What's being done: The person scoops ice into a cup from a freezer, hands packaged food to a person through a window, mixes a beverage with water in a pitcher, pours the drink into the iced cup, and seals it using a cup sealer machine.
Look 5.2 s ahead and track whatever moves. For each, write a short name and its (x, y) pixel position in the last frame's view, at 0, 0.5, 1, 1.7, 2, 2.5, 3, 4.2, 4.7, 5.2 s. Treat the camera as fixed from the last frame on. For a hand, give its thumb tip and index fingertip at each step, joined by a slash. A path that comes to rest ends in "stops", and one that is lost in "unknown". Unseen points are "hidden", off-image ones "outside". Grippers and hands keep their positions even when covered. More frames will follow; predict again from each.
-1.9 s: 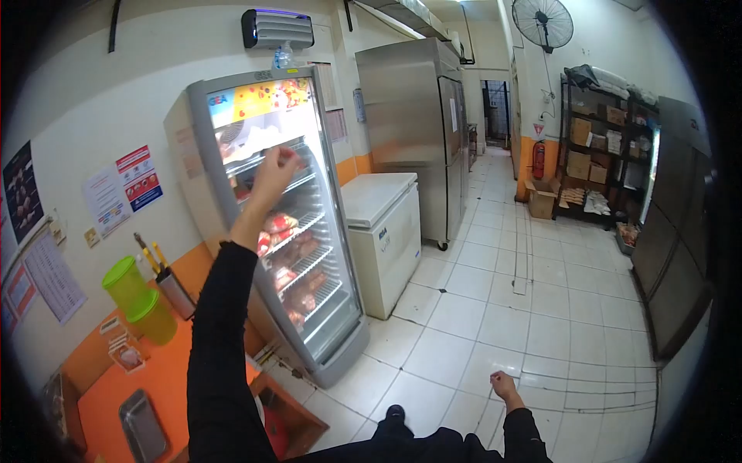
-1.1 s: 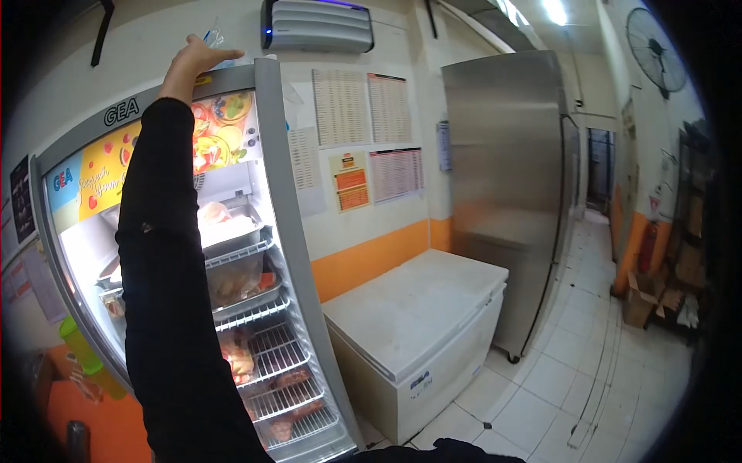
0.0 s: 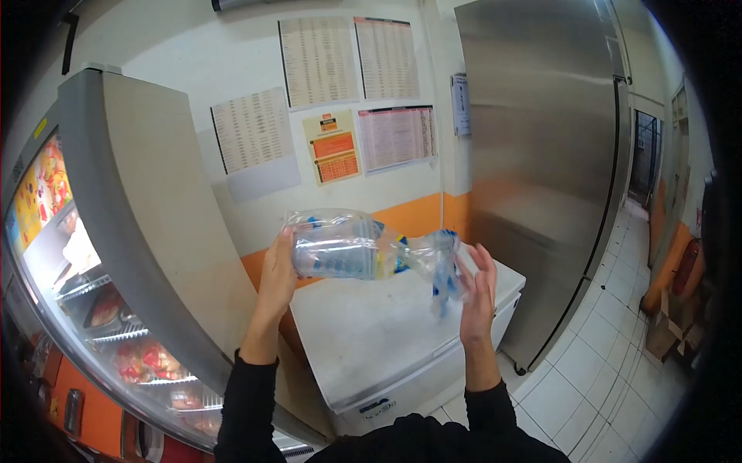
clear and blue plastic sleeve of cups: (369, 250) (400, 292) (411, 317) (405, 334) (385, 347) (381, 337) (390, 346) (342, 218) (153, 66) (348, 112)
clear plastic cup: hidden hidden hidden hidden hidden hidden hidden (469, 283) (469, 326) (451, 313)
left hand: (283, 228)/(309, 231) (329, 283)/(348, 292) (343, 302)/(354, 320) (328, 314)/(342, 328) (319, 339)/(335, 333) (355, 347)/(321, 335) (406, 362)/(390, 321) (309, 246)/(311, 202) (112, 65)/(116, 31) (397, 230)/(383, 169)
right hand: (486, 274)/(484, 255) (471, 313)/(480, 297) (457, 306)/(463, 286) (441, 324)/(430, 308) (408, 353)/(419, 333) (415, 343)/(414, 341) (420, 341)/(415, 340) (496, 288)/(485, 295) (500, 322)/(489, 327) (472, 327)/(471, 325)

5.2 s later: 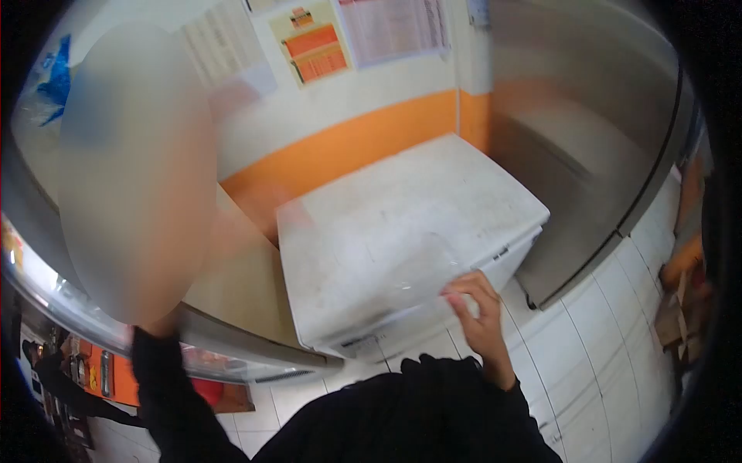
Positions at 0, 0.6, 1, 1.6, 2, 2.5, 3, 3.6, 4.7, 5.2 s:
clear plastic cup: (422, 273) (279, 319) (189, 268) (305, 137) (303, 131) (300, 145) (297, 148) (301, 148) (314, 146) (351, 159)
white chest freezer lid: (406, 237) (399, 238) (365, 170) (366, 132) (360, 143) (360, 157) (363, 158) (362, 158) (358, 148) (356, 131)
clear plastic ice scoop: hidden hidden hidden hidden hidden hidden hidden hidden (423, 277) (424, 209)
translucent plastic bag of ice: hidden hidden (396, 212) (424, 253) (425, 267) (427, 276) (419, 265) (421, 268) (415, 244) (415, 244)
left hand: (245, 187)/(214, 80) (276, 317)/(287, 317) (174, 272)/(189, 252) (319, 137)/(300, 132) (315, 128)/(297, 127) (305, 145)/(294, 138) (300, 149)/(290, 140) (305, 150)/(295, 142) (328, 156)/(315, 137) (359, 171)/(346, 149)
right hand: (449, 299)/(449, 297) (469, 257)/(455, 264) (451, 155)/(429, 159) (413, 225)/(410, 227) (426, 294)/(422, 297) (436, 289)/(437, 288) (427, 270)/(428, 270) (421, 275)/(421, 275) (432, 266)/(430, 270) (437, 203)/(433, 207)

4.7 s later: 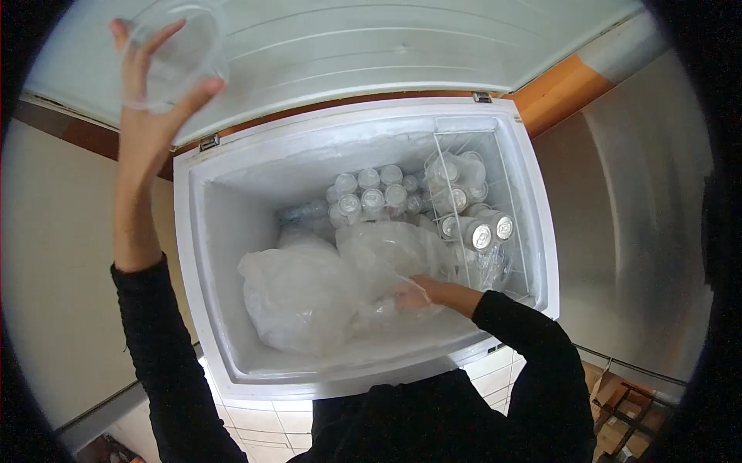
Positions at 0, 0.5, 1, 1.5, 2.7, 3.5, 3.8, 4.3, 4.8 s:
clear plastic cup: (174, 56) (297, 95) (314, 97) (212, 78) (219, 74) (221, 72) (225, 72) (226, 76) (213, 77)
white chest freezer lid: (336, 49) outside outside (366, 33) (360, 51) (358, 46) (343, 50) (313, 36) (304, 39)
clear plastic ice scoop: (383, 308) (435, 256) (365, 53) hidden hidden hidden hidden hidden (388, 300)
left hand: (218, 86)/(186, 23) (312, 143)/(291, 60) (328, 145)/(299, 78) (249, 110)/(215, 56) (248, 89)/(220, 63) (248, 87)/(223, 58) (246, 86)/(230, 53) (257, 97)/(222, 63) (246, 101)/(208, 44)
right hand: (402, 299)/(396, 297) (467, 264)/(454, 254) (434, 68)/(466, 65) (419, 239)/(413, 222) (382, 256)/(381, 256) (399, 282)/(397, 272) (385, 286)/(383, 272) (388, 293)/(385, 280) (395, 306)/(390, 290)

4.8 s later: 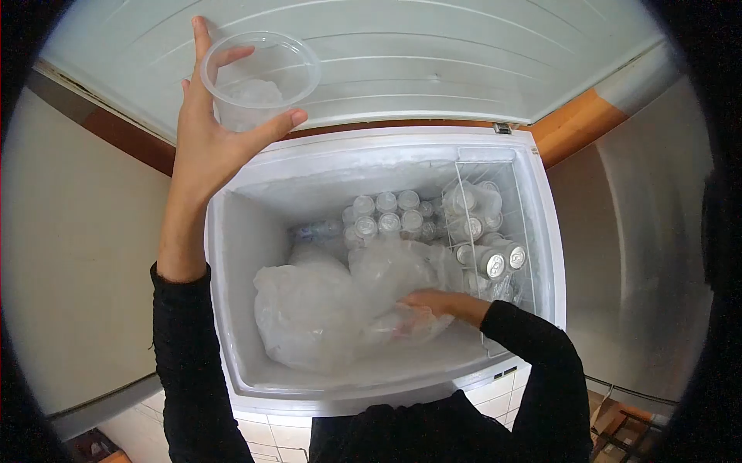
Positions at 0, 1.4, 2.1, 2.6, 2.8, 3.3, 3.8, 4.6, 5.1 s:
clear plastic cup: (259, 86) (253, 99) (263, 71) (290, 97) (301, 107) (287, 103) (152, 98) (167, 122) (163, 108)
white chest freezer lid: (354, 60) (353, 5) (332, 40) (353, 25) outside outside outside (245, 102) (234, 75)
clear plastic ice scoop: (400, 323) (397, 290) (404, 314) (437, 265) (469, 200) (335, 6) (407, 305) hidden hidden
left hand: (290, 115)/(256, 50) (327, 157)/(243, 58) (308, 106)/(264, 44) (325, 143)/(285, 67) (334, 158)/(292, 78) (329, 149)/(282, 74) (200, 117)/(140, 64) (198, 138)/(142, 86) (187, 127)/(134, 78)
right hand: (407, 330)/(402, 314) (421, 295)/(421, 289) (401, 324)/(396, 315) (454, 282)/(445, 259) (503, 234)/(490, 194) (409, 57)/outside (422, 308)/(427, 300) (333, 238)/(338, 232) (321, 239)/(320, 228)

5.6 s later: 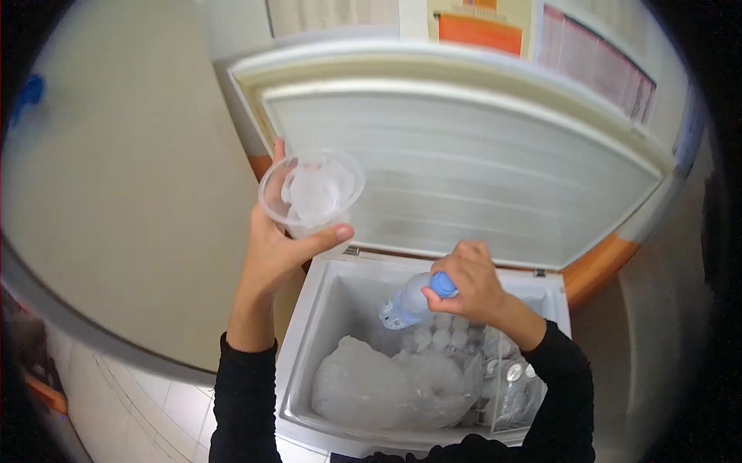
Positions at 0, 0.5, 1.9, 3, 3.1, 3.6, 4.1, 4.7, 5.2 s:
clear plastic cup: (313, 193) (214, 450) hidden hidden hidden hidden (32, 348) (26, 319) (28, 309)
white chest freezer lid: (458, 156) (473, 252) hidden hidden hidden hidden hidden hidden hidden
water bottle with blue cap: (413, 300) (459, 339) (131, 417) hidden hidden (57, 340) (54, 323) (52, 309) (46, 300)
left hand: (350, 233)/(301, 160) outside/(200, 422) unknown
right hand: (426, 292)/(437, 272) (464, 311)/(491, 288) (108, 403)/(103, 392) (87, 365)/(90, 356) (84, 361)/(87, 353) (54, 335)/(56, 335) (59, 329)/(60, 327) (50, 304)/(51, 303) (49, 306)/(50, 302)

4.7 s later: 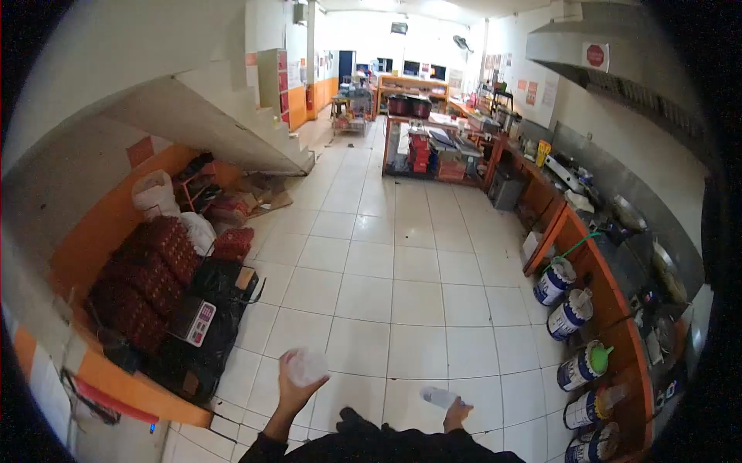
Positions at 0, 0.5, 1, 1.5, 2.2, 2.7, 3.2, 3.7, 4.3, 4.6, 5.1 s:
clear plastic cup: (306, 368) (325, 222) (319, 163) (339, 128) (336, 105) (341, 103) (352, 93) (367, 89) (371, 86) (370, 85) (374, 80)
water bottle with blue cap: (441, 398) (404, 271) (377, 193) (378, 124) (361, 111) (364, 107) (373, 102) (383, 92) (370, 82) (367, 83) (373, 79)
left hand: (328, 378)/(295, 352) (338, 224)/(317, 218) (327, 167)/(315, 160) (345, 128)/(336, 127) (340, 106)/(334, 104) (345, 104)/(339, 103) (354, 94)/(350, 92) (369, 90)/(365, 88) (374, 87)/(369, 85) (373, 86)/(368, 84) (376, 81)/(372, 80)
right hand: (458, 397)/(467, 404) (405, 311)/(416, 308) (383, 196)/(391, 197) (380, 121)/(385, 122) (364, 111)/(367, 113) (365, 108)/(368, 109) (377, 101)/(378, 102) (382, 93)/(384, 93) (368, 84)/(368, 84) (364, 86)/(363, 86) (373, 81)/(372, 82)

